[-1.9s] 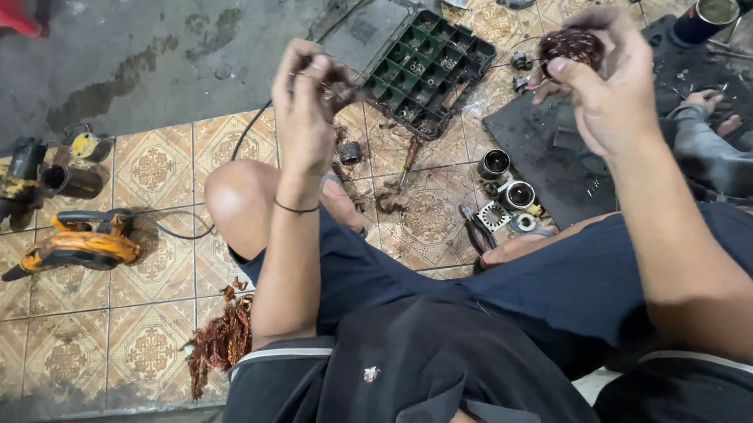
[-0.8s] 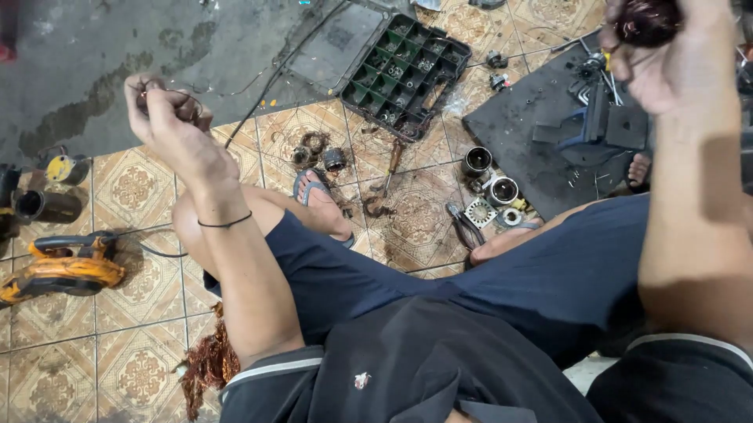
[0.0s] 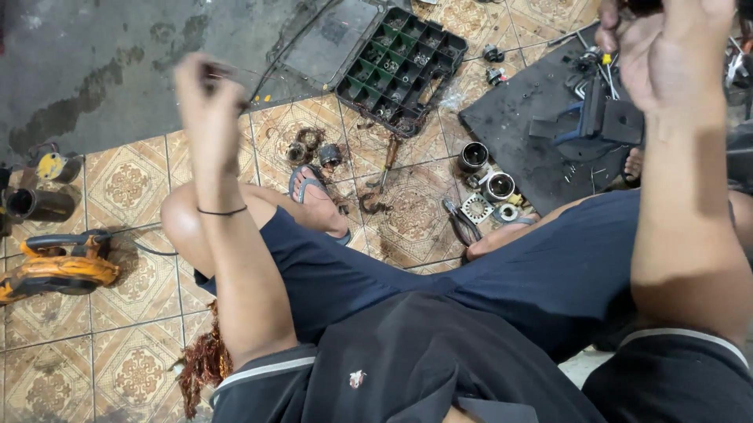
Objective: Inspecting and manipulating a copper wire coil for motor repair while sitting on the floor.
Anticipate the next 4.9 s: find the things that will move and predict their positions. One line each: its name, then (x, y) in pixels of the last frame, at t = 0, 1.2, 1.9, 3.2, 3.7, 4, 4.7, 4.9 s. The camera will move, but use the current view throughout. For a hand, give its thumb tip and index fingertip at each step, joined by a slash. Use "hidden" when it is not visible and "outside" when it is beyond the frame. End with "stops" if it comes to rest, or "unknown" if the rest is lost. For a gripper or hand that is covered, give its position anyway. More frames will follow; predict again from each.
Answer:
ball-shaped copper wire coil: (644, 5) (458, 130) (446, 148) (444, 122) (458, 94) (474, 70) (444, 94) (442, 107)
small loose tangle of copper wire: (215, 78) hidden hidden hidden (407, 125) (425, 125) hidden hidden
left hand: (240, 98)/(228, 74) (432, 112)/(416, 103) (432, 139)/(416, 125) (419, 111)/(426, 102) (432, 112)/(438, 96) (448, 120)/(448, 107) (429, 136)/(419, 130) (422, 142)/(412, 134)
right hand: outside (453, 117)/(441, 130) (434, 173)/(424, 136) (456, 149)/(459, 89) (463, 119)/(484, 65) (470, 87)/(504, 52) (439, 119)/(462, 73) (438, 135)/(437, 78)

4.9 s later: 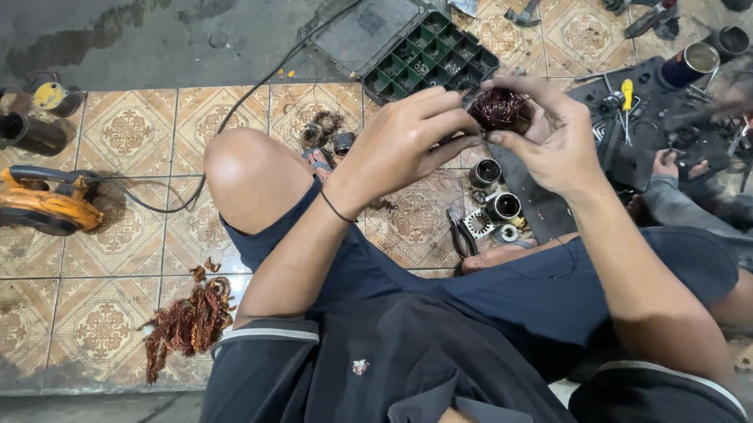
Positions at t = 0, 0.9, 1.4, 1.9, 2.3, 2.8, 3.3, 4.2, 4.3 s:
ball-shaped copper wire coil: (500, 110) (490, 149) (495, 135) (512, 109) (531, 85) (475, 141) (481, 151) (497, 136) (496, 147)
small loose tangle of copper wire: hidden (432, 115) (443, 123) (452, 130) (458, 134) (441, 120) (420, 102) hidden hidden
left hand: (479, 140)/(470, 130) (482, 121)/(488, 114) (480, 112)/(482, 97) (481, 117)/(491, 92) (494, 146)/(501, 125) (460, 134)/(460, 127) (460, 97)/(464, 96) (545, 122)/(533, 111) (549, 123)/(535, 113)
right hand: (489, 138)/(503, 80) (490, 178)/(499, 124) (498, 171)/(512, 110) (499, 133)/(536, 88) (513, 100)/(558, 70) (466, 162)/(468, 127) (484, 180)/(498, 127) (504, 167)/(503, 107) (509, 171)/(505, 108)

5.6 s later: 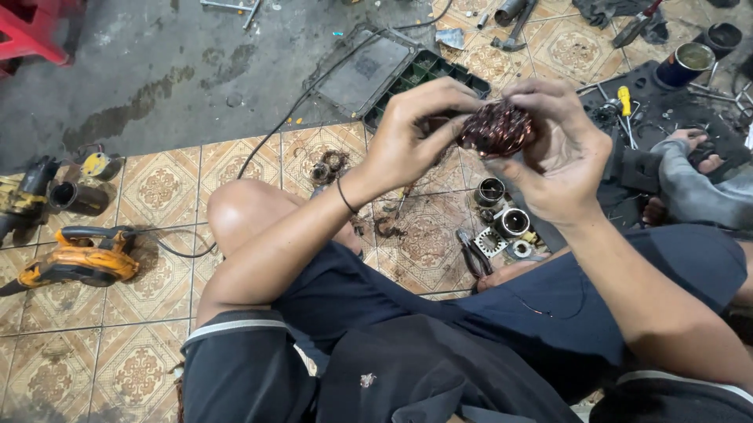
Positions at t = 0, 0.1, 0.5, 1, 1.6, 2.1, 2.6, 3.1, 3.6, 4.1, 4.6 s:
ball-shaped copper wire coil: (498, 128) (509, 113) (522, 89) (494, 120) (451, 170) (468, 170) (511, 107) (503, 100) (475, 143) (455, 179) (462, 176)
small loose tangle of copper wire: (433, 123) (446, 124) (460, 139) hidden hidden (423, 123) hidden hidden hidden hidden hidden
left hand: (468, 117)/(484, 107) (475, 126)/(487, 116) (487, 142)/(496, 131) (475, 155)/(447, 151) (468, 158)/(448, 139) (467, 137)/(469, 132) (475, 134)/(487, 123) (466, 153)/(461, 149) (454, 159)/(451, 155) (441, 183)/(448, 176) (452, 152)/(451, 147)
right hand: (491, 157)/(515, 100) (495, 144)/(527, 87) (507, 110)/(554, 77) (482, 139)/(490, 95) (466, 199)/(459, 137) (471, 198)/(485, 148) (497, 126)/(542, 91) (477, 110)/(512, 72) (453, 164)/(445, 128) (452, 197)/(434, 153) (472, 201)/(458, 148)

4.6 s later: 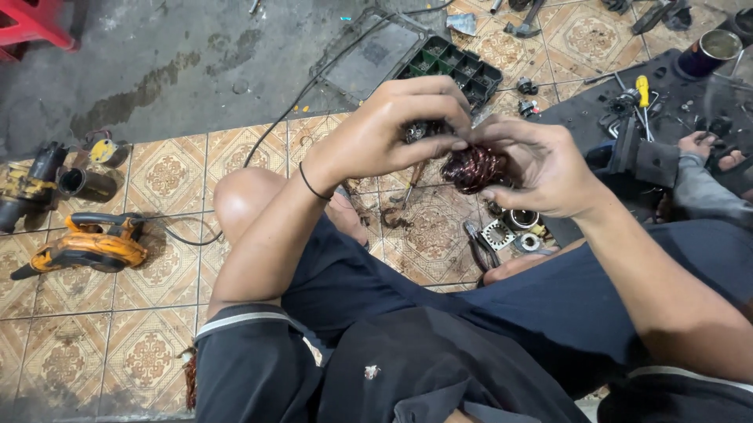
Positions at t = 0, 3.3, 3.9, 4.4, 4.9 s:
ball-shaped copper wire coil: (475, 167) hidden (503, 88) (488, 128) (482, 163)
left hand: (466, 142)/(465, 137) (504, 137)/(508, 104) (461, 161)/(461, 149) (476, 145)/(465, 145) (469, 155)/(456, 146)
right hand: (484, 194)/(471, 138) (512, 82)/(517, 61) (479, 115)/(517, 66) (466, 150)/(479, 112) (466, 192)/(470, 159)

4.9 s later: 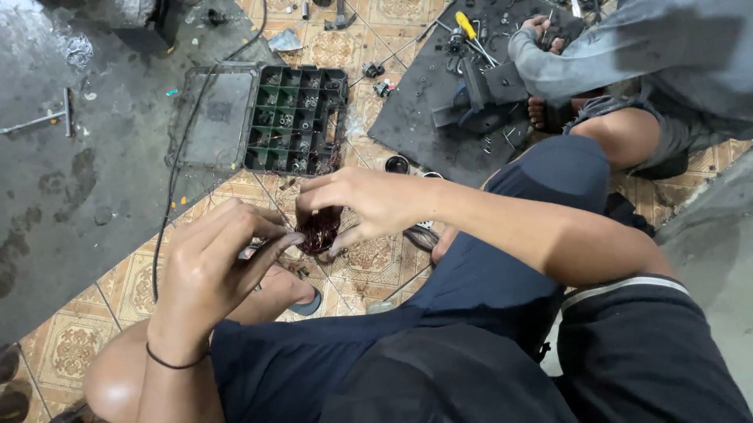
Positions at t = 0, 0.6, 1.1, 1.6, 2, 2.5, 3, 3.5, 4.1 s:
ball-shaped copper wire coil: (318, 229) (317, 240) (319, 241) (318, 241) (318, 243) (315, 243) (311, 268) (317, 250) (344, 228)
small loose tangle of copper wire: hidden hidden hidden hidden hidden hidden (230, 242) (197, 265) (266, 200)
left hand: (294, 238)/(275, 238) (292, 248)/(273, 242) (295, 248)/(277, 243) (291, 247)/(278, 242) (289, 247)/(270, 245) (289, 249)/(267, 244) (284, 248)/(268, 242) (248, 272)/(230, 244) (302, 204)/(286, 173)
right hand: (326, 257)/(309, 226) (331, 266)/(302, 232) (333, 267)/(300, 231) (334, 267)/(305, 234) (335, 271)/(298, 232) (335, 270)/(298, 231) (347, 280)/(310, 232) (365, 230)/(319, 181) (373, 241)/(349, 183)

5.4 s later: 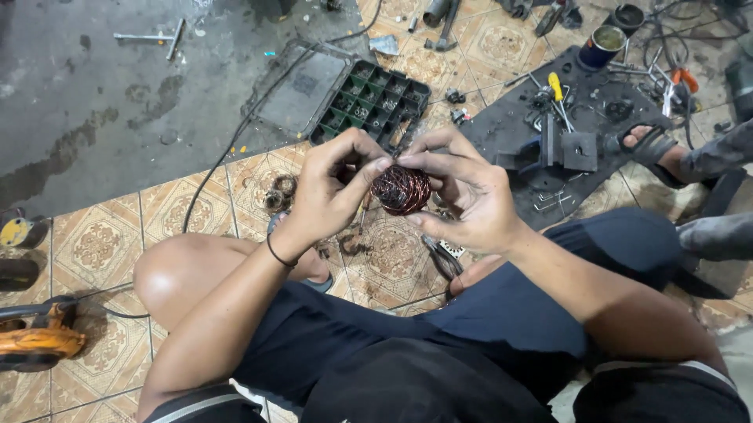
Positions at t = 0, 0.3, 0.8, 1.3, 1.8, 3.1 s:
ball-shaped copper wire coil: (402, 189) (405, 183) (404, 183) (424, 146) (422, 129) (388, 207)
left hand: (385, 155)/(383, 164) (388, 155)/(395, 159) (388, 156)/(395, 159) (394, 155)/(398, 158) (391, 167)/(394, 162) (375, 183)/(367, 185)
right hand: (406, 216)/(404, 163) (406, 212)/(407, 157) (403, 213)/(405, 158) (420, 175)/(432, 122) (416, 153)/(431, 109) (409, 227)/(391, 180)

